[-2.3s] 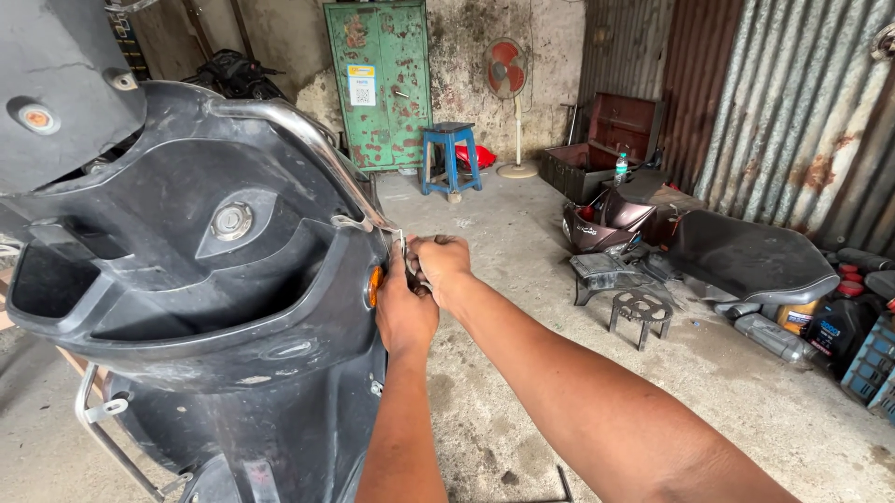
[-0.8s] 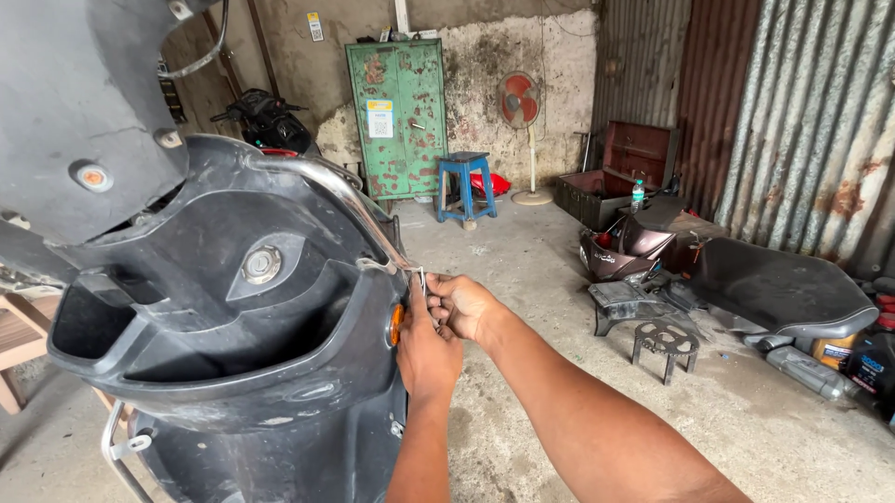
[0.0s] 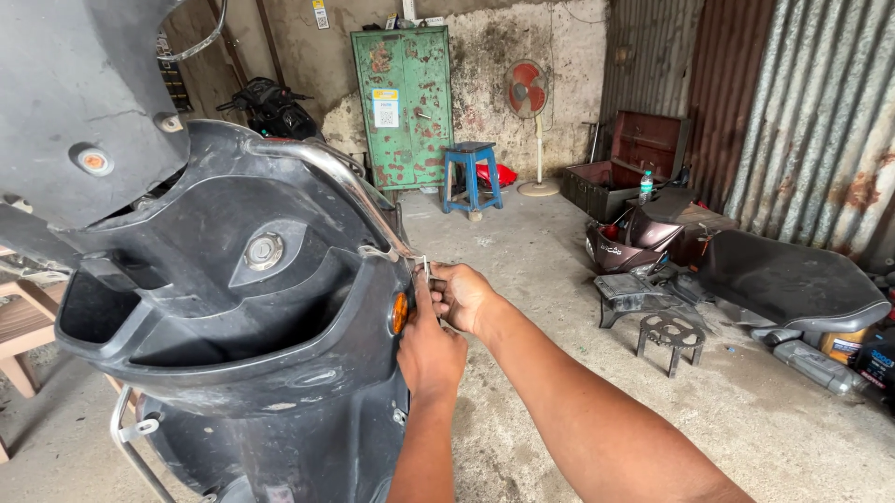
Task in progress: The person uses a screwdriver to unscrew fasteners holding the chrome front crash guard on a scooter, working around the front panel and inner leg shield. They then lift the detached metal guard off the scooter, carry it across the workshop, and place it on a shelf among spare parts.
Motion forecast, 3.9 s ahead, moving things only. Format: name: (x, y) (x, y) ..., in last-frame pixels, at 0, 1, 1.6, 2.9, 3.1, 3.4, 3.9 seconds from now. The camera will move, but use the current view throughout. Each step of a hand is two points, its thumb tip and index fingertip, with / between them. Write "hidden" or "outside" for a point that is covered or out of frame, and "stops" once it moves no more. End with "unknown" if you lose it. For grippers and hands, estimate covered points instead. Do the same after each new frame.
chrome tubular crash guard: (375, 217) (375, 217) (375, 217) (446, 224) (442, 216) (432, 219) (433, 209)
small metal hand tool: (442, 319) (466, 364) hidden hidden hidden hidden hidden
left hand: (445, 333)/(417, 268) (435, 342)/(415, 316) outside (422, 196)/(381, 216) (411, 188)/(397, 220) (423, 187)/(402, 212) (439, 186)/(416, 207)
right hand: (431, 266)/(417, 272) (459, 349)/(462, 361) outside (478, 258)/(465, 258) (462, 235)/(449, 230) (429, 215)/(416, 221) (422, 242)/(421, 231)

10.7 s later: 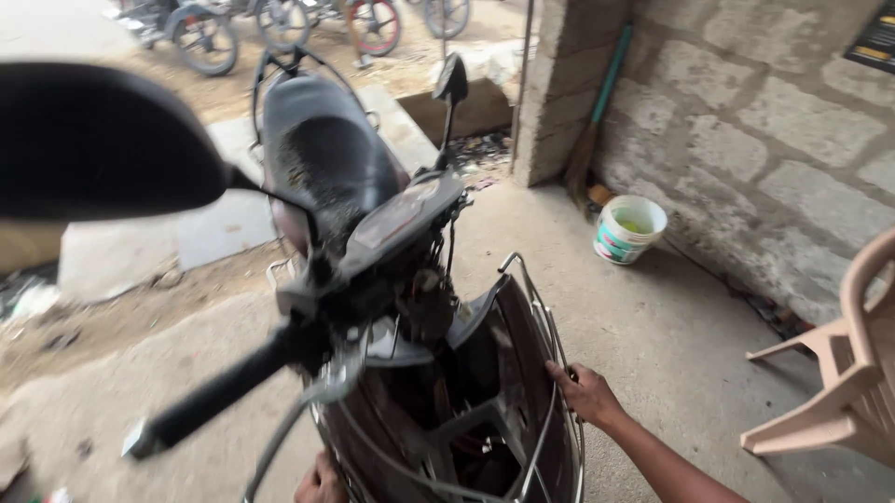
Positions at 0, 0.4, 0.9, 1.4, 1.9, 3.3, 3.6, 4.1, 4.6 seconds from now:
chrome tubular crash guard: (468, 454) (498, 473) (515, 487) outside outside (511, 397) (524, 411) (589, 438) outside
left hand: (325, 452)/(329, 457) (418, 477)/(383, 481) (425, 490)/(416, 494) (447, 485)/(433, 493) (453, 502)/outside (464, 372)/(450, 367) (510, 404)/(487, 404) (531, 442)/(508, 437) outside
right hand: (550, 364)/(562, 388) (562, 363)/(575, 376) (586, 412)/(596, 411) (585, 438)/(604, 418) (577, 404)/(587, 403) (565, 256)/(568, 271) (568, 250)/(571, 266) (635, 258)/(620, 263) (741, 371)/(729, 370)

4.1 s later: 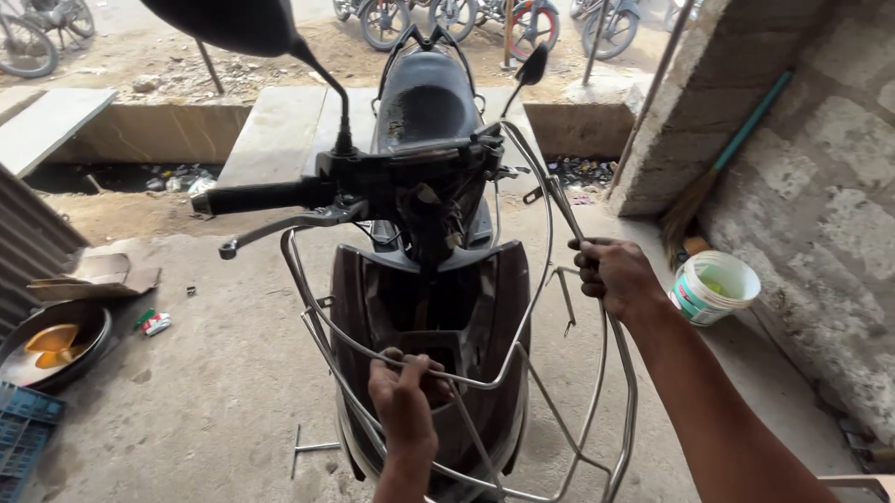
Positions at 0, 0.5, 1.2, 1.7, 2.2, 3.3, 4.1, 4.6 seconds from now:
chrome tubular crash guard: (478, 374) (499, 486) outside outside hidden hidden hidden hidden
left hand: (420, 348)/(407, 341) (412, 435)/(403, 426) outside outside unknown
right hand: (585, 243)/(571, 246) (637, 363)/(626, 360) outside outside outside unknown

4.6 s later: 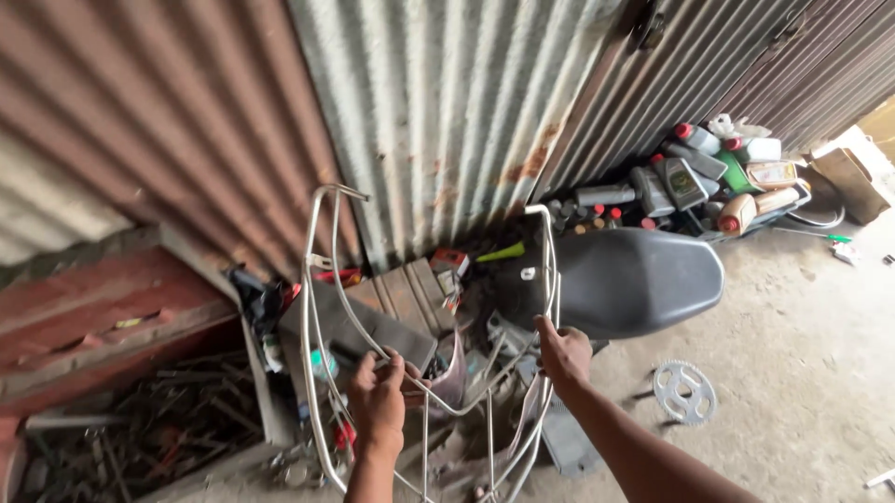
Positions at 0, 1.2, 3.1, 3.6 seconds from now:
chrome tubular crash guard: (436, 384) (467, 280) (445, 292) (445, 292)
left hand: (398, 354)/(401, 355) (452, 285)/(454, 287) outside outside
right hand: (541, 317)/(544, 346) (535, 240)/(542, 254) (570, 493)/(564, 491) outside

